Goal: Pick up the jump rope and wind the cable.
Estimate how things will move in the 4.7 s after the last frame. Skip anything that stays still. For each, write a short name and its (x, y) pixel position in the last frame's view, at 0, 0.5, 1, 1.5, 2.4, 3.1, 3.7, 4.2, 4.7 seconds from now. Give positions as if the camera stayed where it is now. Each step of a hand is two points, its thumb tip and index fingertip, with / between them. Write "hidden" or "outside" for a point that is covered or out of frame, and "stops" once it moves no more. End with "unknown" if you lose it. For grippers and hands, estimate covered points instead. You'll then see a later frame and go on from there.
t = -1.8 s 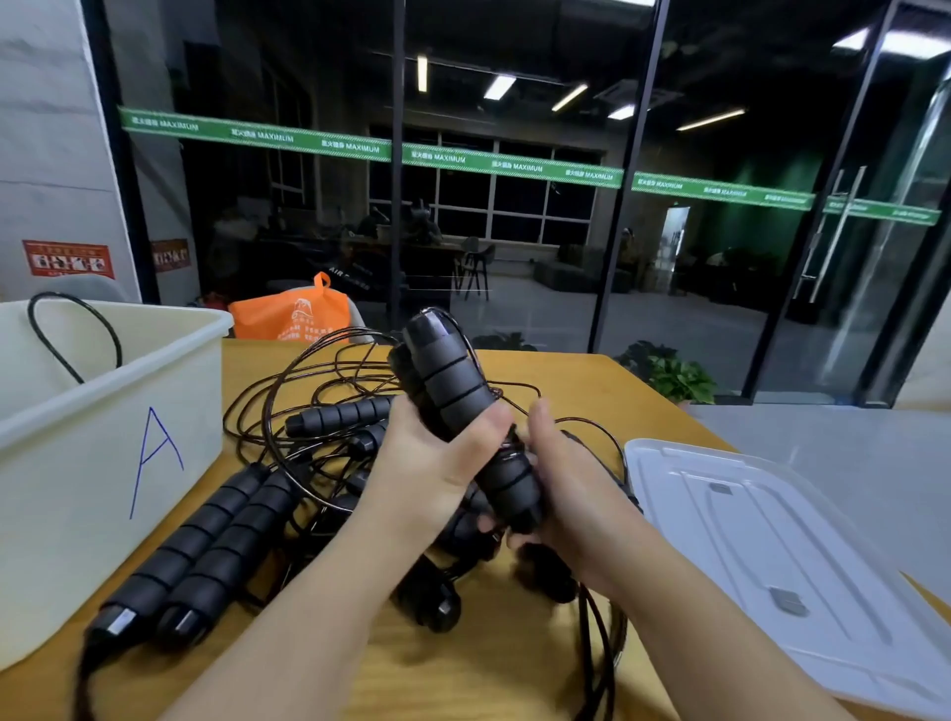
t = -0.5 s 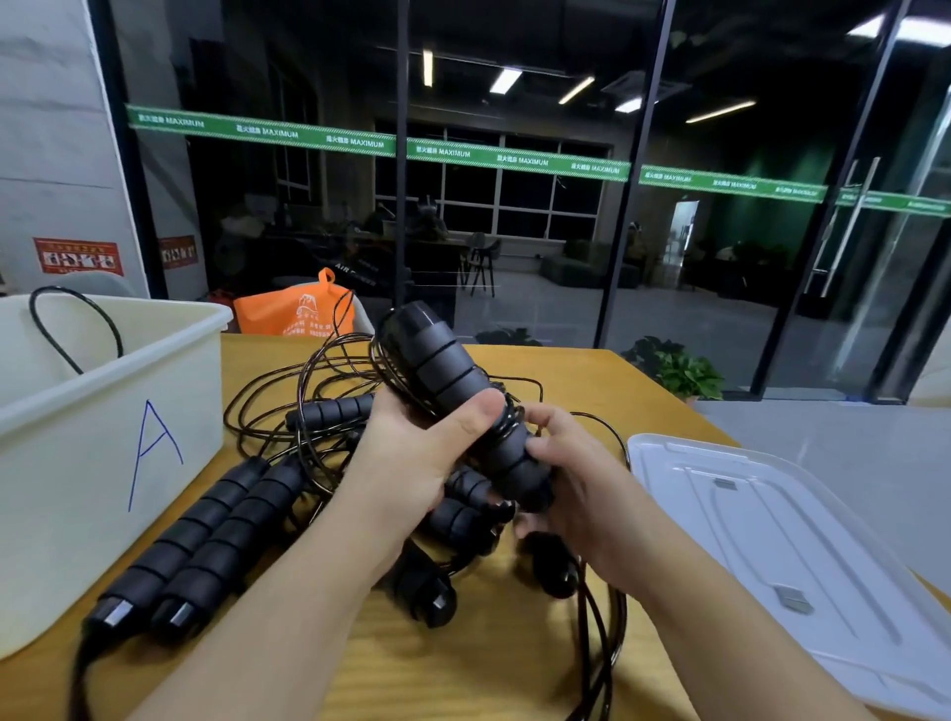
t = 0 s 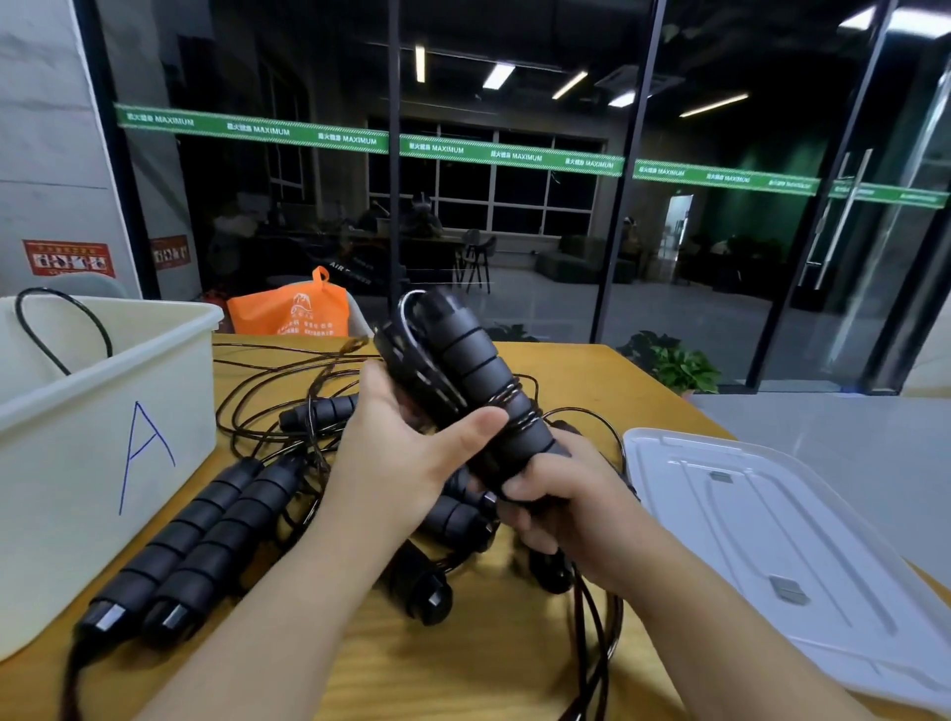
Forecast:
black jump rope with foam handles: (475, 398) (513, 408) (496, 396) (519, 401) (483, 384) (500, 404) (498, 398) (513, 402) (492, 431)
left hand: (503, 417)/(439, 367) (480, 393)/(502, 427) (491, 400)/(495, 401) (503, 415)/(473, 395) (463, 386)/(477, 401) (504, 416)/(480, 447) (473, 401)/(439, 457) (477, 402)/(501, 409) (451, 431)/(480, 449)
right hand: (511, 500)/(476, 468) (537, 440)/(449, 474) (532, 399)/(525, 401) (529, 496)/(526, 467) (534, 394)/(528, 373) (501, 467)/(515, 424) (515, 479)/(484, 458) (544, 446)/(460, 459) (525, 466)/(449, 523)

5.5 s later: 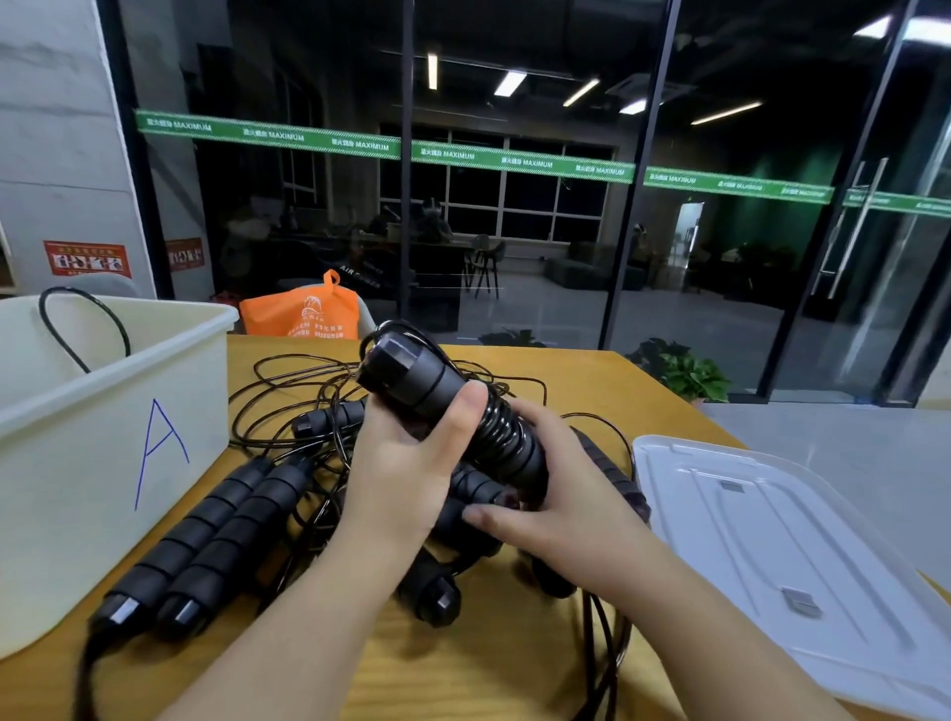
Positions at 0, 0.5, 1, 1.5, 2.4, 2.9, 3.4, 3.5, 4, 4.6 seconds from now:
black jump rope with foam handles: (468, 419) (492, 417) (507, 409) (470, 410) (518, 406) (489, 406) (482, 419) (487, 420) (497, 398) (511, 399)
left hand: (494, 384)/(469, 382) (492, 408)/(458, 392) (462, 379)/(446, 378) (484, 352)/(450, 404) (498, 410)/(469, 354) (486, 384)/(480, 407) (500, 385)/(433, 448) (481, 390)/(413, 448) (474, 383)/(416, 360) (467, 382)/(495, 437)
right hand: (470, 510)/(485, 407) (522, 550)/(508, 519) (549, 509)/(459, 494) (533, 484)/(489, 439) (559, 516)/(482, 467) (513, 463)/(483, 440) (490, 501)/(493, 455) (500, 509)/(507, 481) (526, 497)/(482, 458) (576, 458)/(472, 474)

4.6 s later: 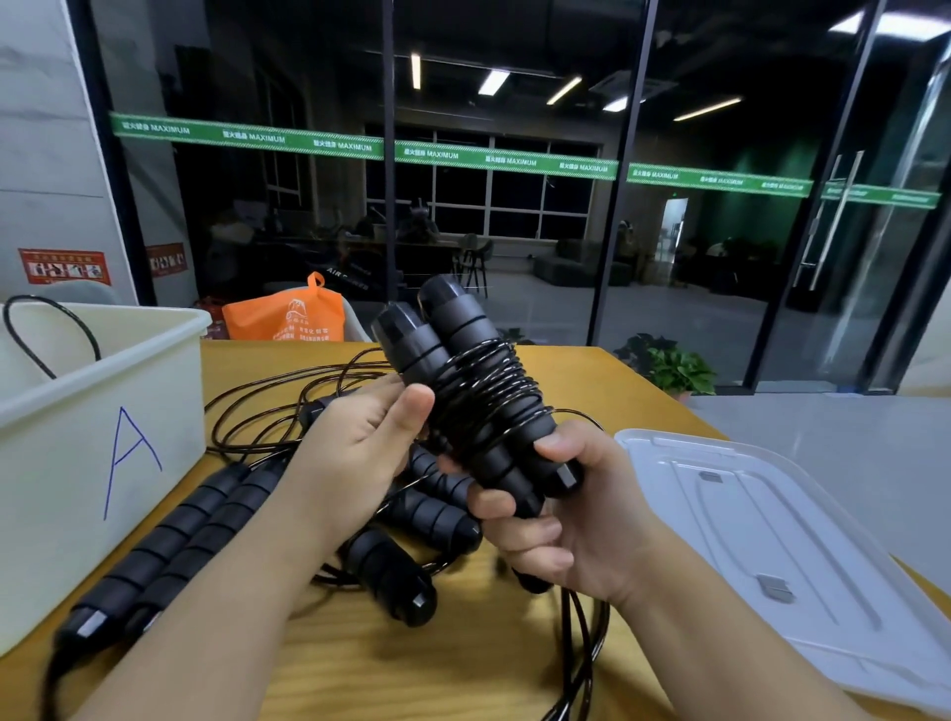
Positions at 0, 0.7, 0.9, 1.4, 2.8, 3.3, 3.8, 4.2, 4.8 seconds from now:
black jump rope with foam handles: (478, 397) (461, 399) (485, 394) (471, 395) (468, 413) (467, 396) (452, 398) (452, 427) (451, 412)
left hand: (430, 381)/(463, 436) (441, 379)/(418, 466) (467, 396)/(444, 467) (433, 375)/(416, 401) (447, 380)/(408, 432) (411, 362)/(399, 404) (405, 366)/(399, 436) (430, 381)/(402, 456) (421, 377)/(374, 378)
right hand: (543, 454)/(443, 474) (437, 487)/(489, 365) (468, 471)/(495, 382) (495, 483)/(477, 471) (459, 508)/(477, 424) (517, 473)/(461, 467) (506, 406)/(468, 411) (440, 508)/(482, 387) (456, 503)/(451, 451)

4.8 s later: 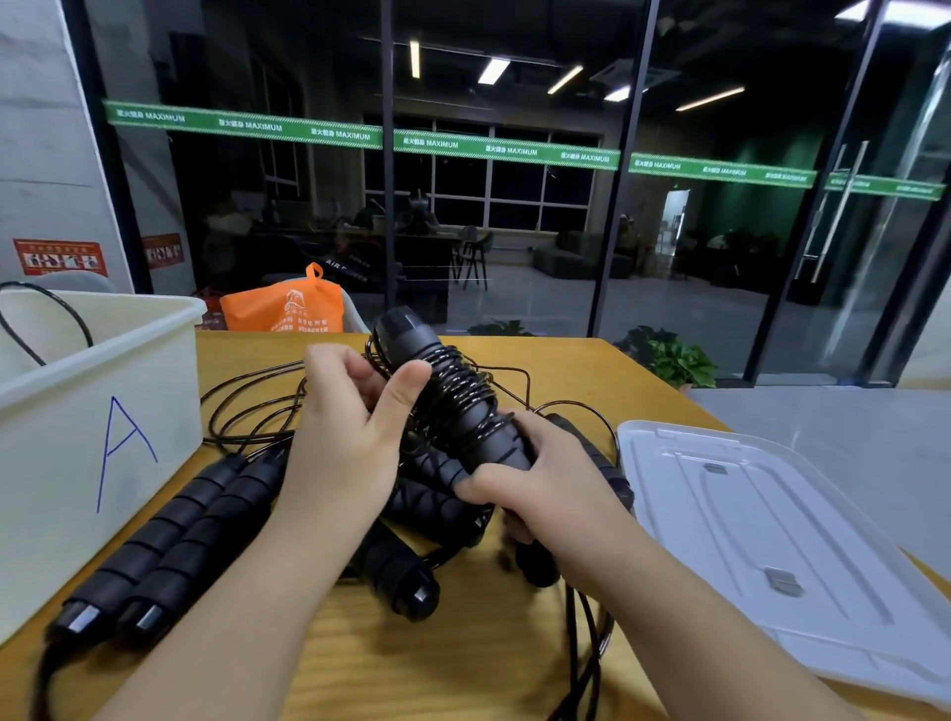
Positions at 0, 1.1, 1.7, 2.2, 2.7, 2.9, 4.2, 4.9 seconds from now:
black jump rope with foam handles: (453, 401) (463, 379) (491, 410) (497, 423) (442, 462) (450, 467) (475, 485) (477, 488)
left hand: (423, 365)/(373, 367) (425, 353)/(433, 371) (433, 395)/(432, 356) (460, 386)/(424, 363) (490, 426)/(472, 405) (481, 436)/(471, 428) (461, 411)/(476, 440) (481, 423)/(494, 433)
right hand: (458, 494)/(453, 442) (505, 431)/(475, 387) (460, 470)/(514, 334) (472, 470)/(505, 351) (448, 482)/(450, 386) (481, 454)/(479, 417) (501, 420)/(485, 379) (518, 407)/(507, 391)

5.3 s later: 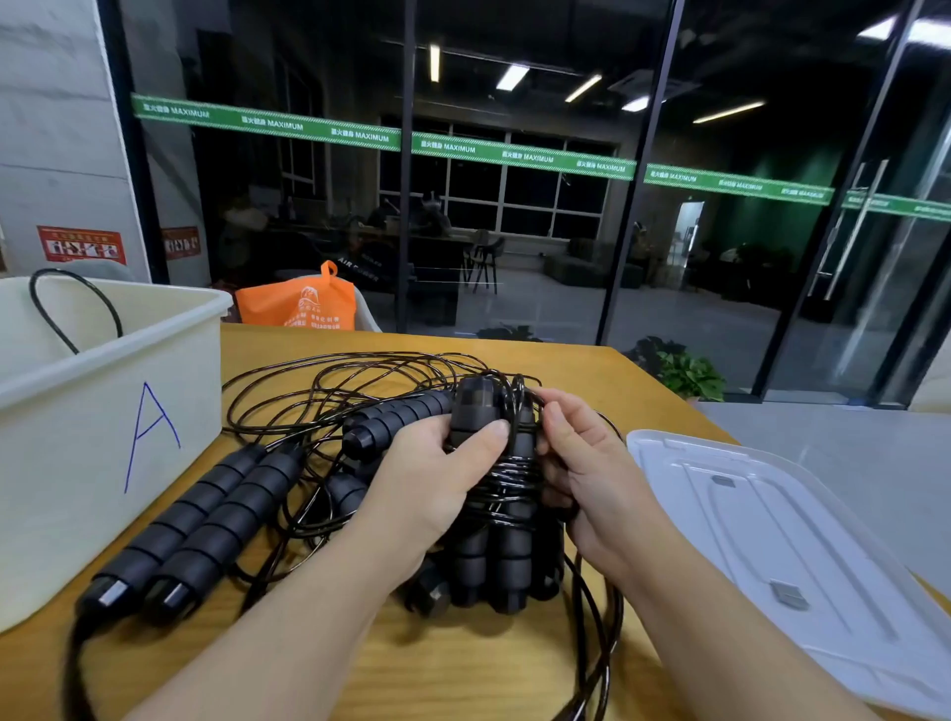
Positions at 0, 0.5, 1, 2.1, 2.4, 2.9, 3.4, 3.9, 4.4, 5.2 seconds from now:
black jump rope with foam handles: (495, 488) (496, 490) (490, 486) (498, 474) (464, 445) (486, 459) (474, 441) (463, 437) (495, 420) (556, 401)
left hand: (505, 421)/(512, 434) (505, 422)/(515, 438) (487, 395)/(508, 424) (503, 385)/(517, 429) (431, 351)/(472, 389) (451, 356)/(512, 398) (450, 358)/(493, 398) (417, 358)/(456, 402) (415, 337)/(434, 353) (389, 357)/(402, 364)
right hand: (541, 401)/(521, 393) (539, 407)/(518, 398) (509, 433)/(474, 389) (539, 394)/(518, 381) (533, 382)/(513, 390) (527, 398)/(500, 403) (449, 454)/(462, 382) (443, 472)/(466, 359) (493, 437)/(508, 348) (541, 416)/(570, 342)

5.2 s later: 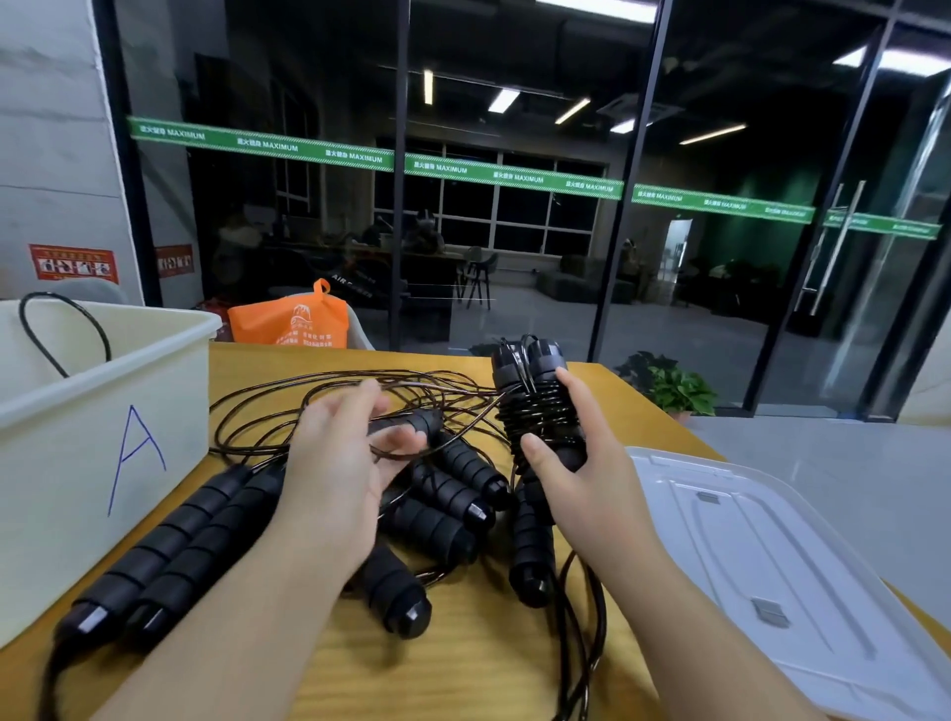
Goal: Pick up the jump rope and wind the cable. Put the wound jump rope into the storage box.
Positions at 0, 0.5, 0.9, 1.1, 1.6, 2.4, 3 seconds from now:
black jump rope with foam handles: (539, 421) (513, 421) (523, 428) (508, 433) (494, 430) (446, 506) (267, 465)
left hand: (375, 379)/(388, 386) (457, 418)/(460, 440) (465, 452)/(484, 446) (433, 424)/(446, 402) (404, 415)/(420, 346) (406, 370)/(438, 412) (403, 332)/(419, 330)
right hand: (525, 435)/(553, 363) (497, 453)/(523, 364) (500, 447)/(534, 362) (492, 445)/(534, 375) (506, 420)/(479, 432) (453, 524)/(411, 451) (247, 539)/(270, 389)

